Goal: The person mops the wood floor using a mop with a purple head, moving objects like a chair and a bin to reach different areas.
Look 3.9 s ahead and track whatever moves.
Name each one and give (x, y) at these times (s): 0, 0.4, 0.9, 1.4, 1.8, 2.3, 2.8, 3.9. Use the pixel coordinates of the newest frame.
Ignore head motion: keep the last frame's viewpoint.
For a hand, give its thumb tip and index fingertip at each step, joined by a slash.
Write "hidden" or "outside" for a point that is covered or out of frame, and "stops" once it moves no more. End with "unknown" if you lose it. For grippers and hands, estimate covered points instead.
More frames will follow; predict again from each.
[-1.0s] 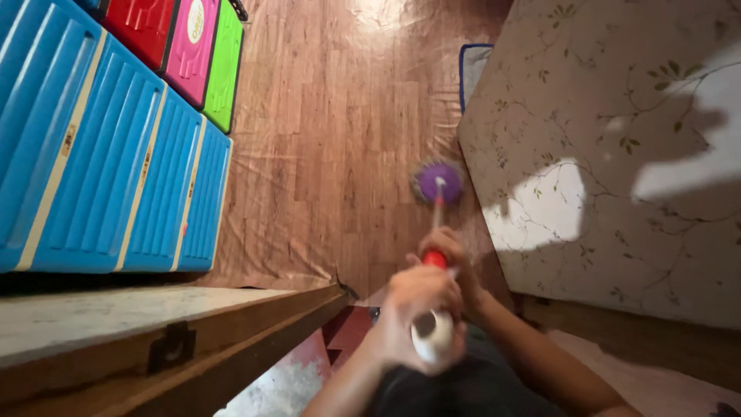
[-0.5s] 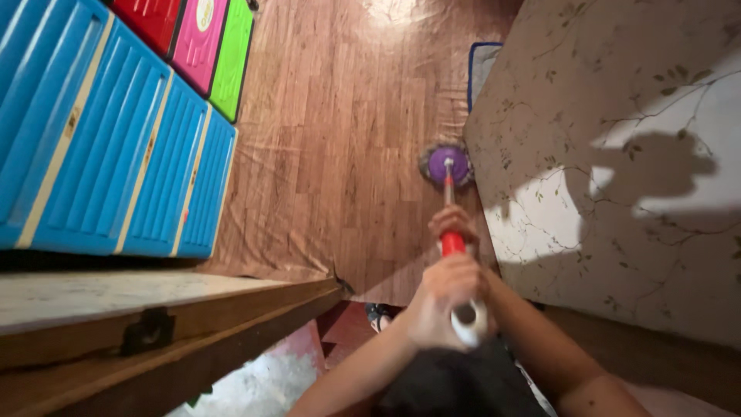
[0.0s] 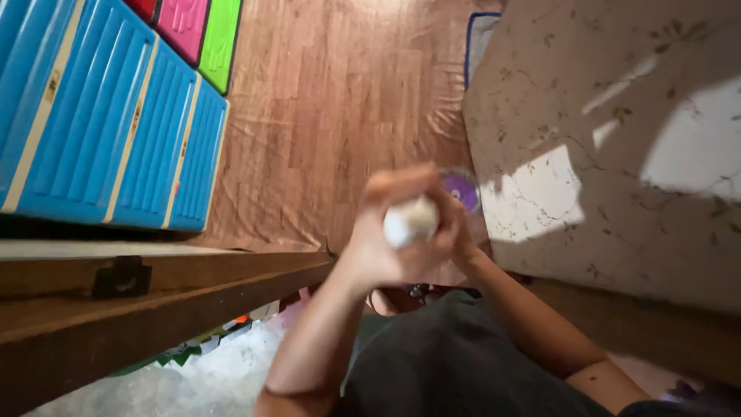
mop with purple head and red handle: (438, 211) (495, 192) (435, 221) (366, 245) (434, 225) (357, 220) (348, 136) (377, 220)
left hand: (448, 230)/(440, 221) (549, 192)/(541, 165) (456, 228)/(454, 216) (399, 252)/(390, 233) (466, 238)/(453, 227) (378, 271)/(368, 257) (379, 189)/(369, 181) (439, 277)/(422, 266)
right hand: (437, 201)/(428, 195) (513, 169)/(539, 175) (417, 240)/(416, 235) (373, 235)/(371, 234) (435, 226)/(435, 229) (353, 205)/(353, 209) (394, 181)/(373, 180) (393, 252)/(379, 226)

